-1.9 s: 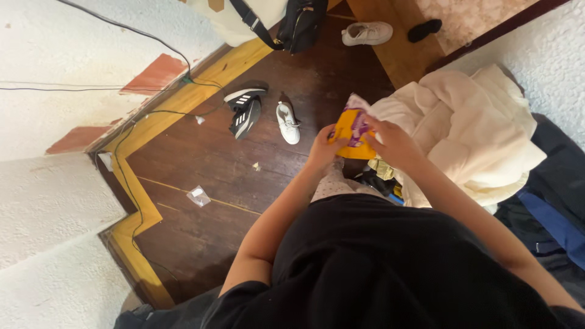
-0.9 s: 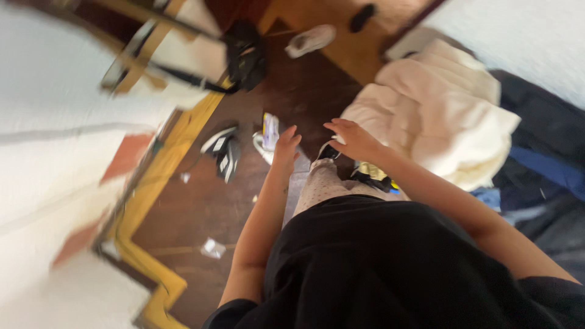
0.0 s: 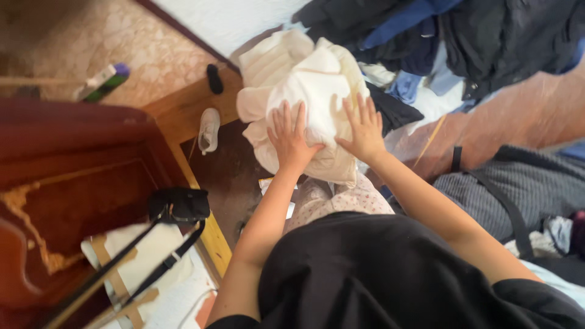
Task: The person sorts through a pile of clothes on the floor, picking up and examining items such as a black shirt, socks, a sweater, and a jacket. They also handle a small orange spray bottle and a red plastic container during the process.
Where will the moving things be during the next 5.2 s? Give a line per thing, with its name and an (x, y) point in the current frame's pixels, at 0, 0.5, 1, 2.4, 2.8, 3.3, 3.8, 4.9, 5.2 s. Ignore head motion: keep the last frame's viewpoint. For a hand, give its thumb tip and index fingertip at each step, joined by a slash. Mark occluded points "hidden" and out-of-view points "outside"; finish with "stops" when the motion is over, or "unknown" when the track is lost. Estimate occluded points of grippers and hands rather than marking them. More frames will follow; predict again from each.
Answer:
cream jacket and sweater bundle: (306, 101) (297, 97) (292, 102) (301, 96) (286, 104) (278, 108) (278, 109) (300, 111) (300, 111)
red-lidded plastic container: hidden hidden (349, 53) (349, 53) (349, 53) (327, 75) (333, 64) (504, 170) (529, 256)
left hand: (323, 147)/(301, 104) (316, 129)/(306, 87) (306, 124)/(291, 91) (326, 90)/(322, 66) (350, 81)/(344, 77) (337, 93)/(332, 93) (337, 97)/(332, 96) (431, 113)/(434, 107) (483, 202)/(485, 176)
right hand: (337, 141)/(345, 99) (340, 131)/(346, 98) (358, 109)/(373, 77) (349, 97)/(354, 86) (342, 105)/(341, 95) (335, 90)/(343, 85) (336, 81)/(354, 70) (513, 195)/(517, 176) (518, 276)/(525, 257)

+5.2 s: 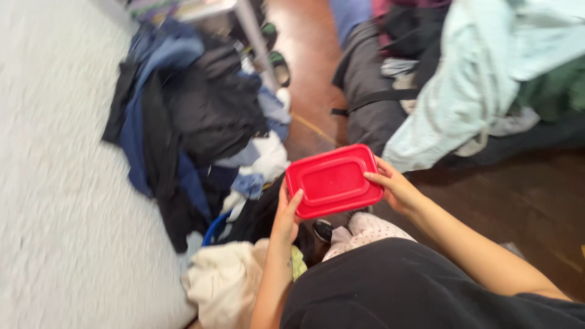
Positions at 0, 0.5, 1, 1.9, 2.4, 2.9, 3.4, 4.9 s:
red-lidded plastic container: (334, 181) (509, 176) outside outside outside outside outside hidden
left hand: (298, 192)/(289, 176) (440, 173)/(428, 154) outside outside outside outside outside outside
right hand: (367, 174)/(363, 154) (546, 188)/(537, 162) outside outside outside outside outside outside

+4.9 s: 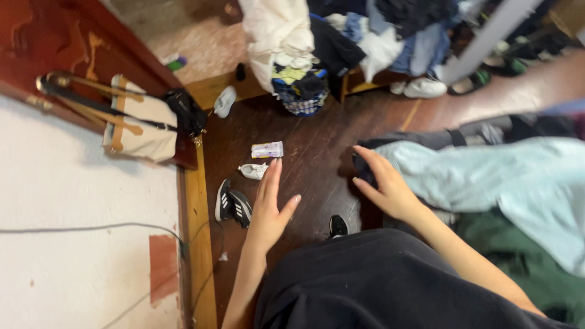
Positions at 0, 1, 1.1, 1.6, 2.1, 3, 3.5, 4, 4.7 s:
cream jacket and sweater bundle: (277, 37) (277, 37) (277, 37) (279, 31) (276, 50) (259, 56) (267, 38) (281, 10) outside
black garment: (334, 48) (334, 48) (334, 48) (334, 48) (334, 48) (294, 25) outside outside outside
left hand: (298, 199)/(277, 163) (263, 27)/outside (268, 20)/outside (288, 8)/outside (283, 32)/(267, 20) (258, 43)/(247, 42) (257, 28)/(251, 27) (281, 15)/(272, 5) outside
right hand: (357, 183)/(358, 148) (297, 19)/outside (302, 15)/outside (318, 13)/outside (306, 39)/(316, 20) (291, 21)/(295, 13) outside outside outside

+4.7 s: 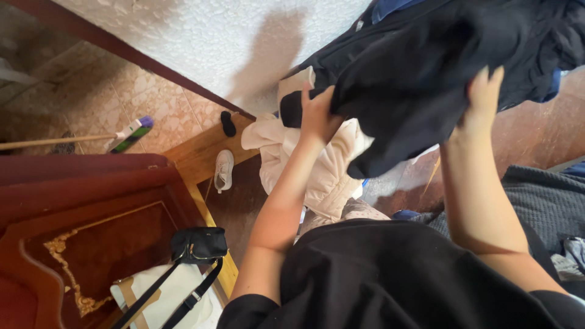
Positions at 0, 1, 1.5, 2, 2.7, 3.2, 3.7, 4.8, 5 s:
cream jacket and sweater bundle: (311, 164) (311, 164) (311, 164) (311, 164) (311, 164) (311, 164) (311, 164) (304, 139) (300, 140)
black garment: (416, 91) (357, 65) (358, 85) (346, 115) (397, 126) outside (384, 54) stops
left hand: (352, 107)/(344, 82) (325, 48)/(340, 32) (343, 107)/(360, 80) (345, 185)/(356, 150) (420, 170)/(441, 125) outside (308, 100)/(299, 84) (274, 164)/(260, 159) (274, 167)/(257, 168)
right hand: (480, 65)/(481, 37) (427, 94)/(444, 80) (428, 121)/(381, 119) (432, 108)/(394, 93) (495, 99)/(467, 83) outside (409, 84)/(401, 77) (328, 128)/(329, 113) (349, 119)/(355, 108)

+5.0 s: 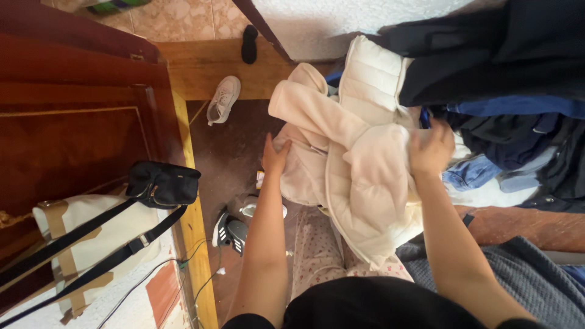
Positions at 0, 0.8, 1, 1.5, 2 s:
cream jacket and sweater bundle: (352, 154) (336, 152) (328, 152) (303, 157) (278, 194)
blue laundry basket with clothes: (366, 146) (360, 148) (352, 146) (337, 149) (322, 161)
left hand: (288, 142)/(267, 132) (278, 147)/(274, 146) (270, 161)/(265, 160) (252, 171)/(252, 164) (231, 183)/(237, 182)
right hand: (413, 135)/(430, 124) (409, 130)/(430, 130) (390, 126)/(405, 119) (358, 123)/(381, 102) (338, 145)/(359, 124)

